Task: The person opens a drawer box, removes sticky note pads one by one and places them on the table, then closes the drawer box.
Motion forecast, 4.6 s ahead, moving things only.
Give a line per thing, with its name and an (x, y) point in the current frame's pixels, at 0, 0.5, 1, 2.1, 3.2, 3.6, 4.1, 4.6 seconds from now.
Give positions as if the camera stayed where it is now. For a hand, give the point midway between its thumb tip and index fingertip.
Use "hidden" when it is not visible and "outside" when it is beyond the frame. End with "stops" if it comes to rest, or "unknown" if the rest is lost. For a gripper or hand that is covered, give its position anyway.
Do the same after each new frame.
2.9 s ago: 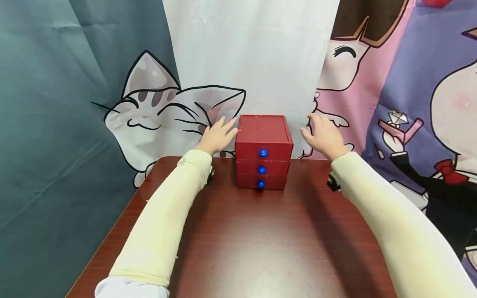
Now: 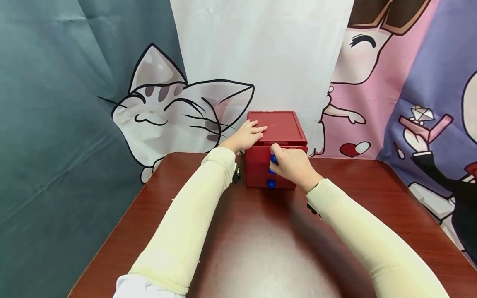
red drawer with blue knob: (276, 156) (276, 158) (277, 160) (277, 164) stops
right hand: (273, 159) (273, 162) (274, 165) (275, 172) (273, 148) (274, 157) (271, 159) (271, 162)

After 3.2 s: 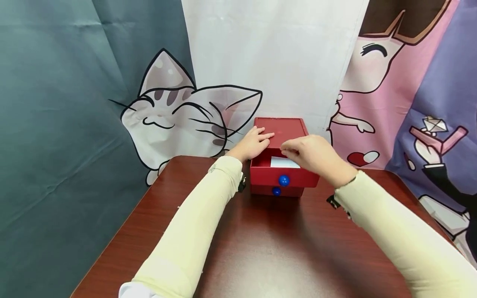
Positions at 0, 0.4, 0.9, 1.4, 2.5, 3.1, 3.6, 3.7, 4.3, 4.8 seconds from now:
pale blue sticky note pad: (284, 163) (284, 163) (278, 163) (281, 163) (290, 154) (308, 137) (330, 140) (331, 143) (330, 172) (321, 180)
right hand: (281, 155) (281, 163) (278, 166) (278, 168) (297, 150) (324, 131) (340, 134) (341, 138) (332, 169) (325, 183)

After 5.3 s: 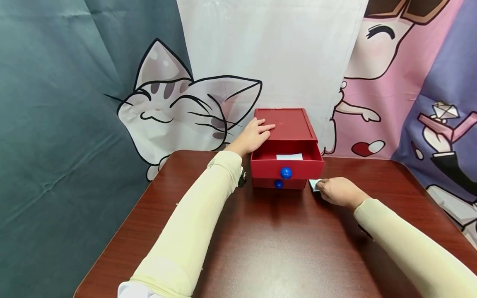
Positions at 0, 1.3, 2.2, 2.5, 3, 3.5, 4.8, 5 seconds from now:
pale blue sticky note pad: (316, 185) (323, 173) stops
right hand: (323, 192) (307, 182) (309, 179) (320, 155) (306, 133) (289, 162) (285, 163) (289, 159)

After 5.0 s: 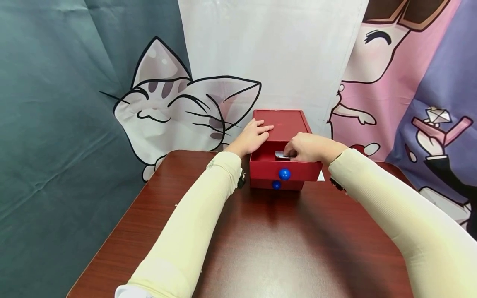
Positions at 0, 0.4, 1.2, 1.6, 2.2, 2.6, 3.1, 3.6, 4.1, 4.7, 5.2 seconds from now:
pale blue sticky note pad: (283, 155) (286, 152) (304, 139) (320, 127) (344, 141) (346, 160) (344, 173) (338, 178) (337, 182) (336, 177) (335, 174)
right hand: (288, 160) (297, 153) (323, 130) (339, 122) (354, 139) (357, 159) (352, 174) (347, 182) (344, 193) (339, 189) (337, 186)

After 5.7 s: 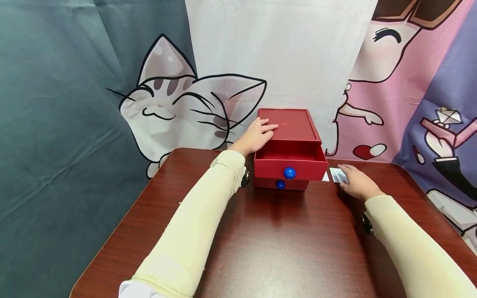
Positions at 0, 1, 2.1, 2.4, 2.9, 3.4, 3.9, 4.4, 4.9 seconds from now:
red drawer with blue knob: (290, 167) (289, 166) (287, 150) stops
red drawer with blue knob: hidden hidden (284, 169) (284, 169) (284, 169) (283, 169) (285, 175) (286, 180) (287, 185)
right hand: (341, 174) (285, 179) (282, 156) (283, 156) (278, 171) (279, 172) (281, 181) (282, 191) (283, 200)

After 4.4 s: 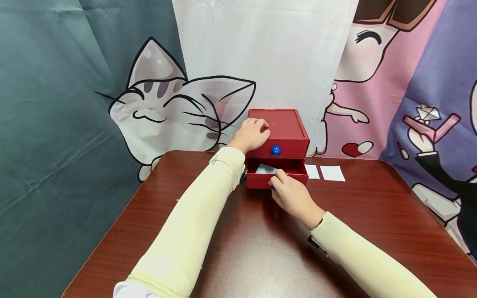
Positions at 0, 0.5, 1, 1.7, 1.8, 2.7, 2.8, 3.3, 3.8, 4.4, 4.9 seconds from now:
pale blue sticky note pad: (266, 170) (266, 170) (266, 170) (266, 170) (266, 170) (262, 176) (262, 173) (267, 170) (275, 163) (309, 156) (323, 170)
right hand: (273, 189) (273, 197) (270, 190) (266, 181) (266, 182) (267, 181) (267, 180) (272, 174) (282, 164) (324, 155) (333, 172)

